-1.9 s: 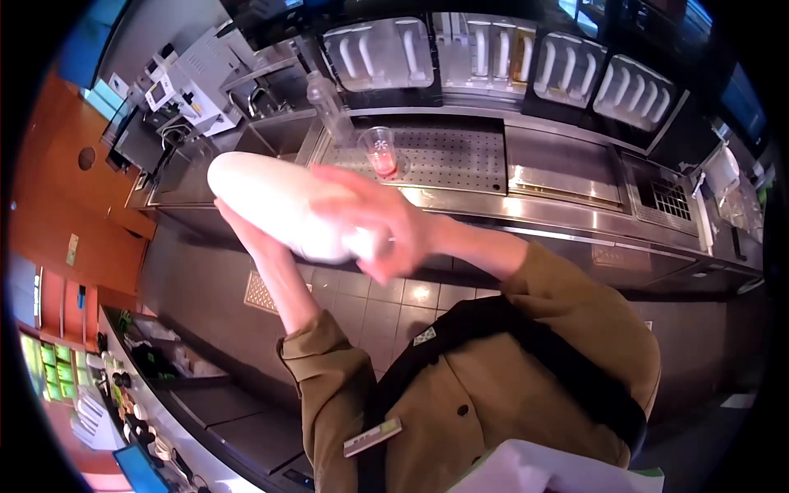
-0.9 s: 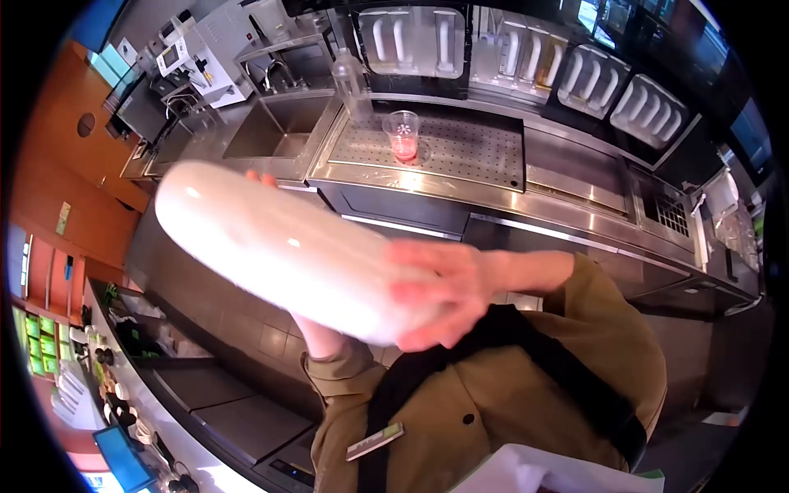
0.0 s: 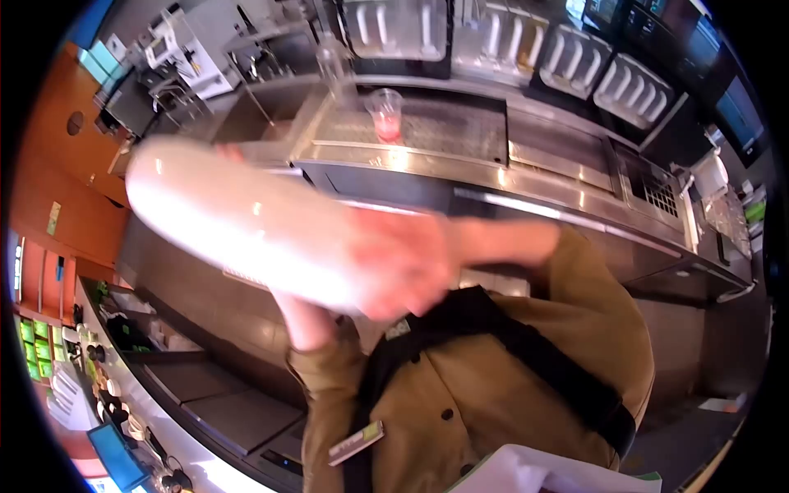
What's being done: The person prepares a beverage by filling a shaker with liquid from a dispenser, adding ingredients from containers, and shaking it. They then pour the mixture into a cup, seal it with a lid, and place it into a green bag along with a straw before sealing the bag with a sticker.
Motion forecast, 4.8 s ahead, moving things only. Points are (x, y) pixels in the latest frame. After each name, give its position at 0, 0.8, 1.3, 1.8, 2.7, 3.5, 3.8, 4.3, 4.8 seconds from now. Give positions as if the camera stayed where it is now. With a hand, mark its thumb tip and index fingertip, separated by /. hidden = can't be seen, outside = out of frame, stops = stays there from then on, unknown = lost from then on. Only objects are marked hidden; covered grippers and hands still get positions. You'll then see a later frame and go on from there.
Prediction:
translucent measuring shaker body: (234, 219) (390, 211) (394, 172) (346, 144) (337, 103) stops
domed shaker strainer lid: (353, 263) (389, 172) (405, 144) (342, 107) (395, 84) stops
small clear shaker cap: hidden (394, 146) (411, 118) (440, 125) stops
left hand: (219, 176)/(237, 146) (412, 218)/(350, 176) (397, 187)/(369, 129) (339, 131)/(327, 119) (357, 98)/(369, 73) (358, 94)/(373, 71) (357, 95)/(374, 71) (360, 91)/(375, 72) (363, 90)/(375, 76)
right hand: (399, 310)/(360, 290) (370, 143)/(383, 151) (426, 116)/(412, 106) (436, 124)/(447, 113) (413, 70)/(407, 81) stops

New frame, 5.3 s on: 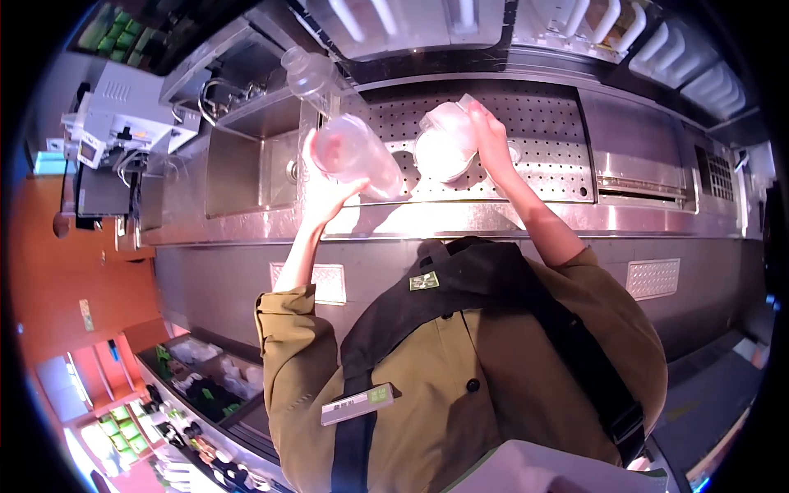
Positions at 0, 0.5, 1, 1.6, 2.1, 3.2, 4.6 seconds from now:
translucent measuring shaker body: (357, 158) (331, 118) stops
domed shaker strainer lid: (449, 122) (458, 114) (465, 117) (277, 199) (192, 202) (168, 162) (272, 152)
clear plastic drink cup: (443, 155) (443, 155) (437, 158) (272, 234) (189, 222) (170, 174) (147, 202)
left hand: (370, 182)/(317, 129) (433, 181)/(355, 150) (462, 172)/(406, 148) (293, 243)/(238, 231) (202, 217)/(165, 228) (174, 175)/(152, 185) (147, 206)/(122, 222)
right hand: (474, 104)/(462, 107) (470, 88)/(455, 99) (470, 87)/(451, 101) (239, 222)/(234, 196) (166, 223)/(161, 208) (144, 174)/(146, 165) (251, 138)/(257, 141)

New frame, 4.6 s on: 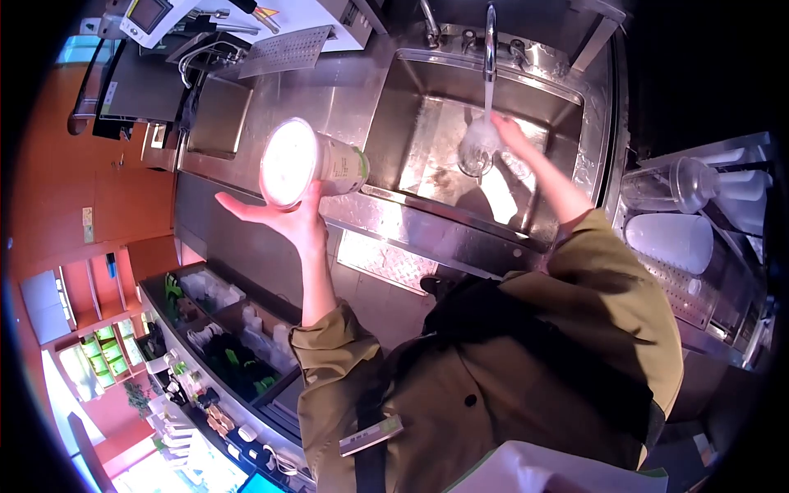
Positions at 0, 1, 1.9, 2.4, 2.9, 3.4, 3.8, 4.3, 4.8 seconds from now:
domed shaker strainer lid: (482, 136) (485, 153) (548, 163) (619, 244) stops
small clear shaker cap: (694, 287) (694, 287) (694, 287) (694, 287) (692, 292) (486, 144) (488, 143) (552, 170) hidden
clear plastic drink cup: (311, 165) (296, 224) (298, 226) (303, 215) (312, 212) (296, 243) (273, 277) (277, 272) (297, 255)
left hand: (315, 176)/(220, 193) (301, 233)/(221, 255) (299, 237)/(222, 248) (304, 224)/(229, 245) (309, 219)/(227, 248) (297, 250)/(223, 276) (278, 287)/(215, 313) (279, 280)/(218, 300) (298, 263)/(231, 278)
right hand: (488, 115)/(487, 119) (490, 152)/(477, 147) (541, 176)/(566, 164) (619, 258)/(646, 258) (686, 283)/(696, 297) (478, 153)/(490, 139) (479, 149)/(494, 137) (531, 182)/(554, 165) (626, 253)/(653, 251)

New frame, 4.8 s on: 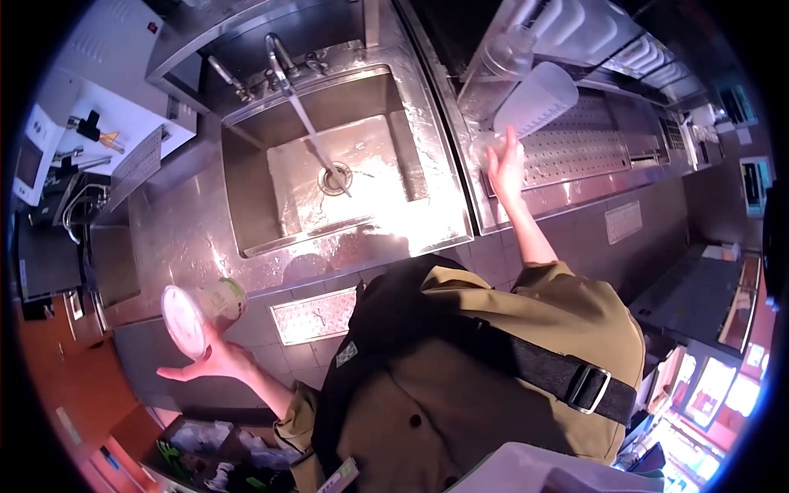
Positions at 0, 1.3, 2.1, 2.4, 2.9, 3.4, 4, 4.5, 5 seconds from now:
translucent measuring shaker body: (536, 101) (359, 118) (331, 179) (330, 176) (337, 156) (354, 141) stops
clear plastic drink cup: (201, 314) (211, 346) (246, 414) (246, 412) (239, 405) (236, 397) (233, 394) (233, 389) (243, 410)
curved chrome faucet spout: (276, 62) (276, 62) (276, 62) (276, 62) (276, 62) (276, 62) (297, 52) (302, 58) (302, 58)
left hand: (202, 319)/(161, 363) (209, 350)/(183, 400) (240, 411)/(235, 466) (237, 410)/(236, 465) (231, 399)/(227, 456) (227, 391)/(220, 448) (229, 391)/(220, 448) (229, 388)/(216, 443) (242, 409)/(242, 467)
right hand: (489, 148)/(510, 127) (381, 140)/(387, 126) (337, 190)/(335, 176) (335, 184)/(334, 171) (341, 167)/(345, 157) (357, 135)/(354, 124) (291, 64)/(291, 38) (366, 136)/(376, 136) (355, 136)/(372, 136)

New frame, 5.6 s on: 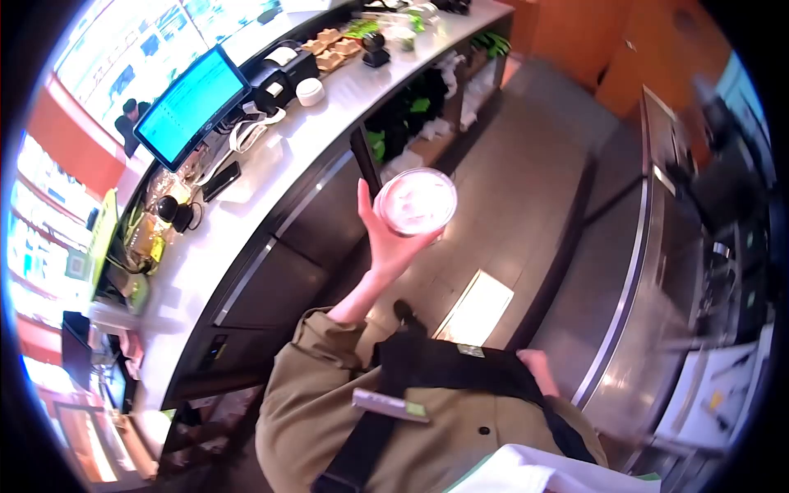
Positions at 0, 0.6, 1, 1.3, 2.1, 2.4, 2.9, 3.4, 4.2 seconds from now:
clear plastic drink cup: (415, 205) (306, 100) (303, 78) (295, 76) (286, 114) stops
black barcode scanner: (375, 49) (375, 49) (364, 51) (339, 71) (367, 61) (365, 60) (354, 45) (359, 66) (359, 66)
white printed receipt: (281, 55) (281, 55) (281, 55) (281, 55) (281, 55) (281, 55) (289, 36) (328, 43) (345, 47)
left hand: (439, 231)/(357, 184) (323, 88)/(273, 93) (319, 65)/(275, 70) (310, 62)/(266, 71) (298, 95)/(260, 108) (293, 49)/(279, 46) (304, 37)/(286, 38) (334, 37)/(319, 32) outside
right hand: (517, 336)/(520, 336) (397, 60)/(398, 35) (364, 53)/(363, 34) (344, 66)/(333, 49) (363, 64)/(369, 42) (359, 61)/(367, 41) (352, 42)/(361, 23) (381, 21)/(382, 11) outside

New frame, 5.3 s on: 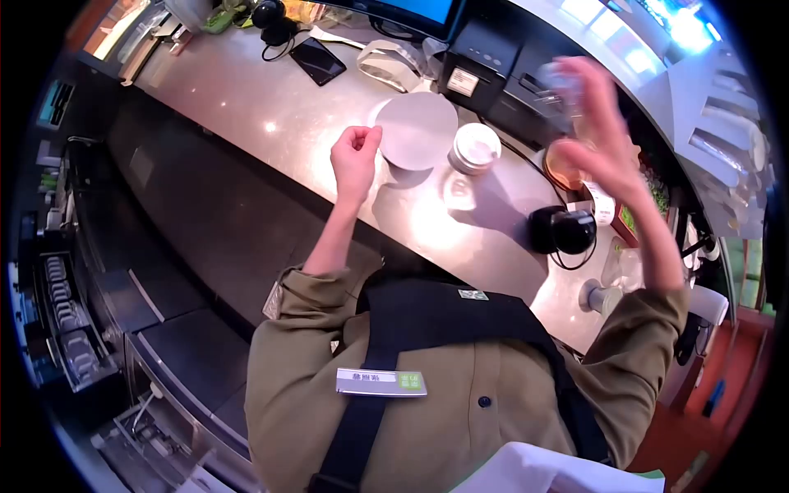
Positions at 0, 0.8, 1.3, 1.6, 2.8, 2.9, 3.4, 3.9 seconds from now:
clear plastic drink cup: (409, 166) (409, 166) (403, 157) (383, 147) (543, 209) stops
round white sealing paper: (415, 131) (365, 120) (373, 116) (401, 126) (544, 198) stops
clear plastic cup lid: (561, 96) (370, 114) (380, 117) (391, 114) (544, 198) stops
green cup carrier bag: hidden hidden hidden hidden (685, 328) (694, 341) (677, 309) (694, 378)
bunch of green carrier bags: hidden hidden hidden hidden (667, 295) (668, 295) (668, 324) (652, 306)
left hand: (378, 130)/(377, 140) (361, 128)/(368, 132) (359, 111)/(367, 102) (364, 115)/(375, 105) (648, 297)/(646, 291) (647, 299)/(648, 292) (690, 301)/(681, 292) (664, 276)/(660, 270)
right hand: (561, 146)/(573, 64) (377, 139)/(363, 93) (387, 141)/(369, 99) (380, 148)/(367, 105) (691, 342)/(690, 342) (703, 354)/(702, 352) (684, 318)/(681, 316) (695, 406)/(701, 396)

